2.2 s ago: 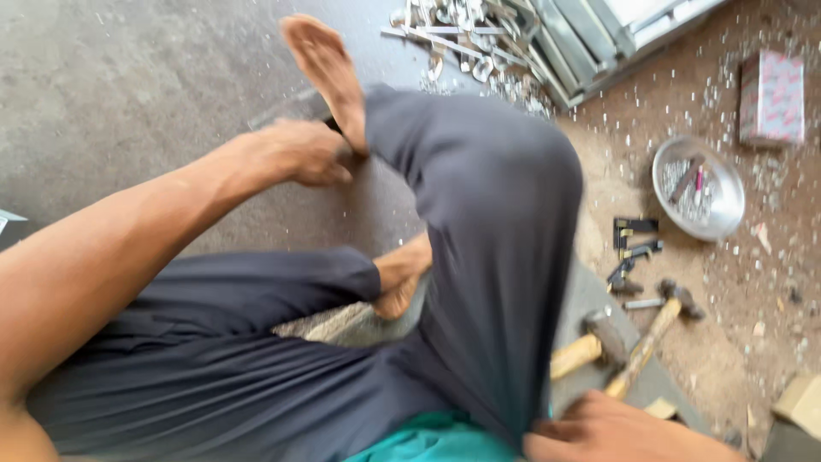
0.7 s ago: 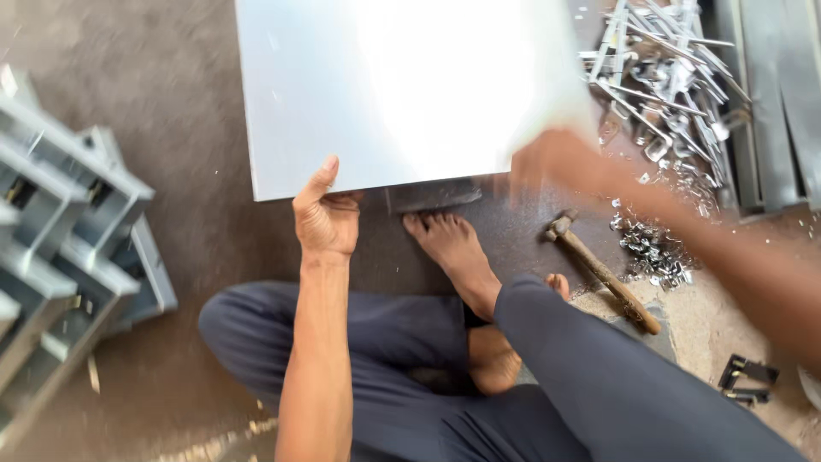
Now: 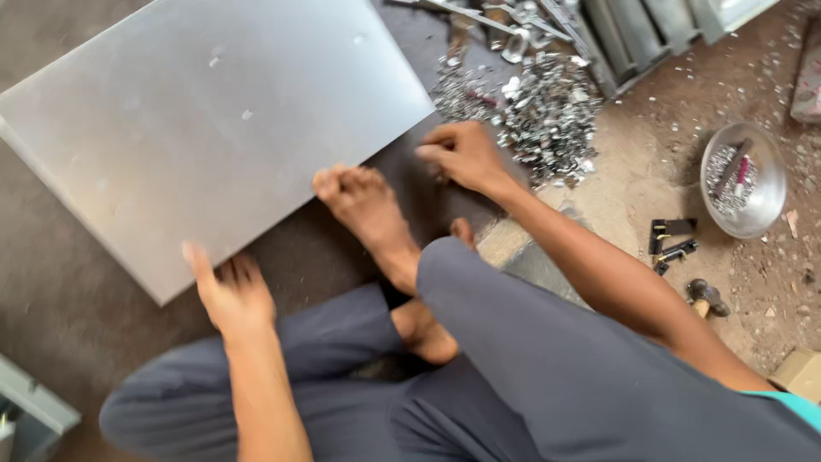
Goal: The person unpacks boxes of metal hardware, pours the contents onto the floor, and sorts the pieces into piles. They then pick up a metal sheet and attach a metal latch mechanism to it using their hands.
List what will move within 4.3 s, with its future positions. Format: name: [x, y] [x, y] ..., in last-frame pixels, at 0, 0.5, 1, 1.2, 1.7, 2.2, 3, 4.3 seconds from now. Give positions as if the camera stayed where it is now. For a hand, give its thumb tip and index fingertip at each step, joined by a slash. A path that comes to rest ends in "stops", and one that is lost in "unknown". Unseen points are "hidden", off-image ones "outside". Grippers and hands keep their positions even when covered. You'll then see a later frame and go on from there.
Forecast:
large metal sheet: [218, 128] [239, 124] stops
wooden-handled hammer: [509, 201] [509, 201] [493, 190] [509, 191] [503, 180] [443, 170] stops
left hand: [200, 255]/[216, 251] [527, 141]/[524, 117] [436, 153]/[441, 141] [435, 150]/[434, 140] [441, 148]/[441, 134] [499, 136]/[507, 130] [490, 115]/[482, 115] [258, 157]/[251, 142]
right hand: [434, 149]/[435, 142] [550, 113]/[550, 103] [518, 213]/[526, 192] [525, 224]/[527, 215] [516, 219]/[518, 207] [511, 109]/[517, 115] [488, 128]/[495, 118] [331, 123]/[329, 131]

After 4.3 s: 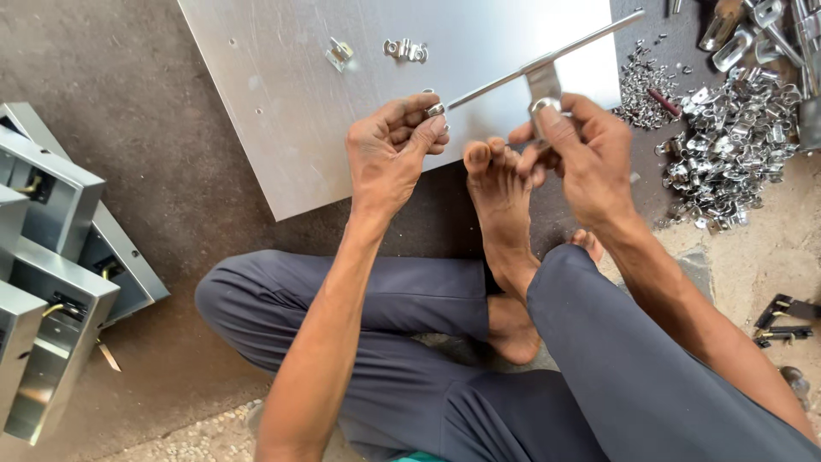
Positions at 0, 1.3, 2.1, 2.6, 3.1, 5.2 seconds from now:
latch bolt with hasp: [543, 77] [482, 185] [461, 95] [445, 118] [427, 128] hidden
metal bolt guide bracket: [436, 112] [474, 211] [485, 61] [466, 85] [431, 148] [426, 153]
metal bolt guide bracket: [407, 50] [455, 100] [429, 96] [420, 123] [415, 106] [406, 73]
small metal latch staple: [339, 54] [339, 54] [468, 145] [459, 159] [467, 123] [462, 126]
maroon marking pen: [662, 100] [662, 100] [662, 100] [662, 100] [662, 100] [468, 145]
left hand: [441, 117]/[436, 94] [443, 98]/[461, 80] [454, 153]/[457, 134] [441, 167]/[434, 145] [420, 166]/[417, 149] unknown
right hand: [548, 108]/[531, 113] [512, 164]/[501, 183] [490, 122]/[470, 107] [474, 138]/[451, 124] [464, 141]/[448, 112] [454, 151]/[452, 136]

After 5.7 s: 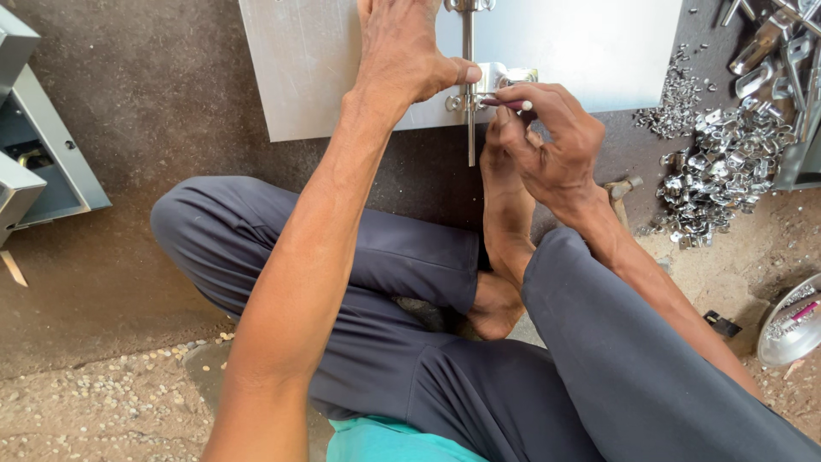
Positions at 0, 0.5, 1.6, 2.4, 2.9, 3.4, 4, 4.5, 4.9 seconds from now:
latch bolt with hasp: [480, 77] [480, 77] [480, 77] [480, 77] [453, 79] [471, 106] [471, 106] [461, 52] [404, 164]
metal bolt guide bracket: [470, 4] [470, 4] [470, 4] [470, 4] [470, 4] [470, 4] [470, 4] [478, 18] [480, 247]
small metal latch staple: [516, 80] [516, 80] [516, 80] [516, 80] [516, 80] [520, 77] [519, 77] [524, 86] [587, 135]
maroon marking pen: [508, 104] [474, 105] outside [554, 84] [562, 83] [538, 99] [535, 78] [554, 120] [566, 147]
left hand: [477, 77]/[453, 5] [475, 77]/outside [476, 79]/outside [473, 77]/outside [450, 45]/[437, 36] [512, 100]/[517, 64] [508, 95]/[514, 68] [463, 69]/[468, 7] [431, 167]/[454, 144]
right hand: [494, 108]/[499, 91] [469, 117]/[469, 98] outside [570, 91]/[553, 85] [559, 91]/[554, 79] [544, 101]/[547, 86] [543, 76]/[544, 63] [574, 161]/[589, 139] [597, 141]/[604, 134]

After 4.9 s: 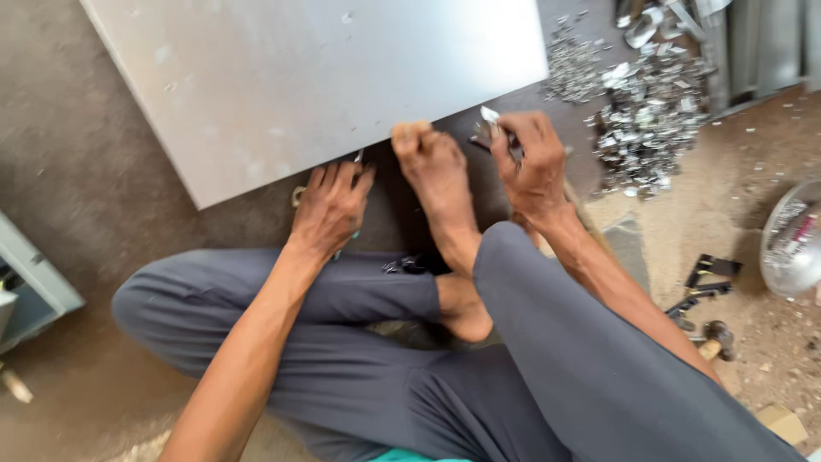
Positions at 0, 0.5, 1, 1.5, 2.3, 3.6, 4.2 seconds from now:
large metal sheet: [327, 64] [327, 64] [327, 64] [327, 64] [327, 64] [381, 51] [398, 81]
gray metal toolbox: hidden outside outside [755, 453] [756, 401] hidden hidden
left hand: [357, 191]/[369, 165] [647, 221]/[667, 206] [749, 372]/[743, 357] [693, 337]/[689, 321] [666, 305]/[653, 291] unknown
right hand: [491, 126]/[495, 118] [650, 224]/[650, 210] outside [737, 440]/[757, 446] [759, 424]/[784, 422] [565, 7]/[566, 16] [553, 65]/[551, 57]

